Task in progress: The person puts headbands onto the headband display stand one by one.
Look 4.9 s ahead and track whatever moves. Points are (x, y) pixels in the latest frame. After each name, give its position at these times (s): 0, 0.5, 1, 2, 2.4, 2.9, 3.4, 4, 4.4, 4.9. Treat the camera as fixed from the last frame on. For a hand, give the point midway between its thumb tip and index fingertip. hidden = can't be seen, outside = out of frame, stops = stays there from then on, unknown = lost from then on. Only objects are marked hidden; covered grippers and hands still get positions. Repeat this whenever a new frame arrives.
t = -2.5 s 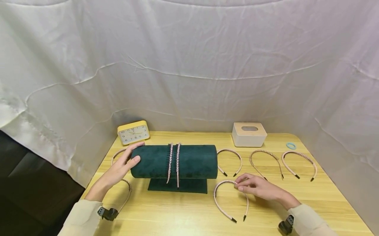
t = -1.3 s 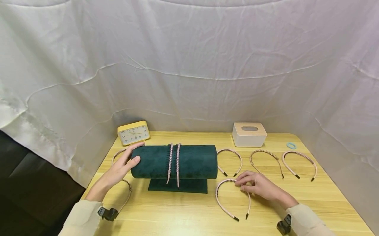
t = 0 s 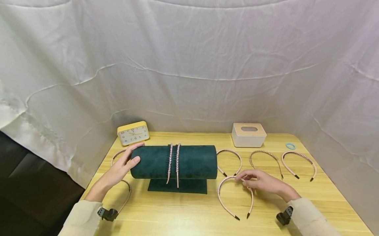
pale pink toothed headband: (236, 195) (235, 194) (234, 190) (226, 165) (222, 163) (217, 161) (215, 164) (209, 164) (201, 164) (199, 163)
right hand: (240, 181) (242, 180) (241, 176) (231, 155) (221, 150) (215, 147) (213, 149) (208, 150) (200, 150) (199, 148)

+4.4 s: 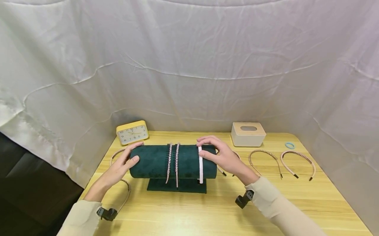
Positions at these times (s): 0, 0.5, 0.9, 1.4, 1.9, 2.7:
pale pink toothed headband: (201, 163) (199, 163) (193, 163) (189, 163) (184, 163) (181, 162)
right hand: (200, 149) (199, 148) (194, 148) (188, 149) (184, 149) unknown

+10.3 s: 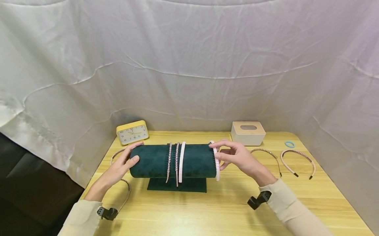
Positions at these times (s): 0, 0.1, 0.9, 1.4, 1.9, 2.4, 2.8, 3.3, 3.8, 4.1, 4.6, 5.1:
pale pink ribbed headband: (217, 160) (217, 160) (215, 161) (214, 161) (210, 162) (210, 162) (206, 162) (201, 162) (196, 162) (195, 162) (193, 162) (190, 162)
right hand: (214, 152) (213, 152) (213, 152) (215, 153) (211, 154) (210, 149) (206, 149) (201, 148) (197, 149) (196, 149) (195, 149) (191, 149)

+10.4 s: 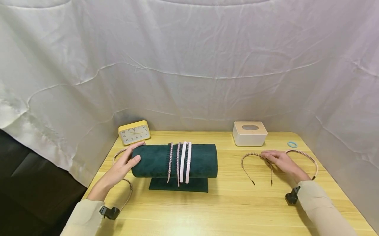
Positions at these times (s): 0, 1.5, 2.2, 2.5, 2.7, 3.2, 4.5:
thin pink braided headband: (257, 167) (254, 168) (255, 172) (255, 173) (254, 173) (256, 173) (255, 159)
right hand: (264, 154) (262, 158) (262, 160) (262, 161) (262, 162) (264, 159) (262, 149)

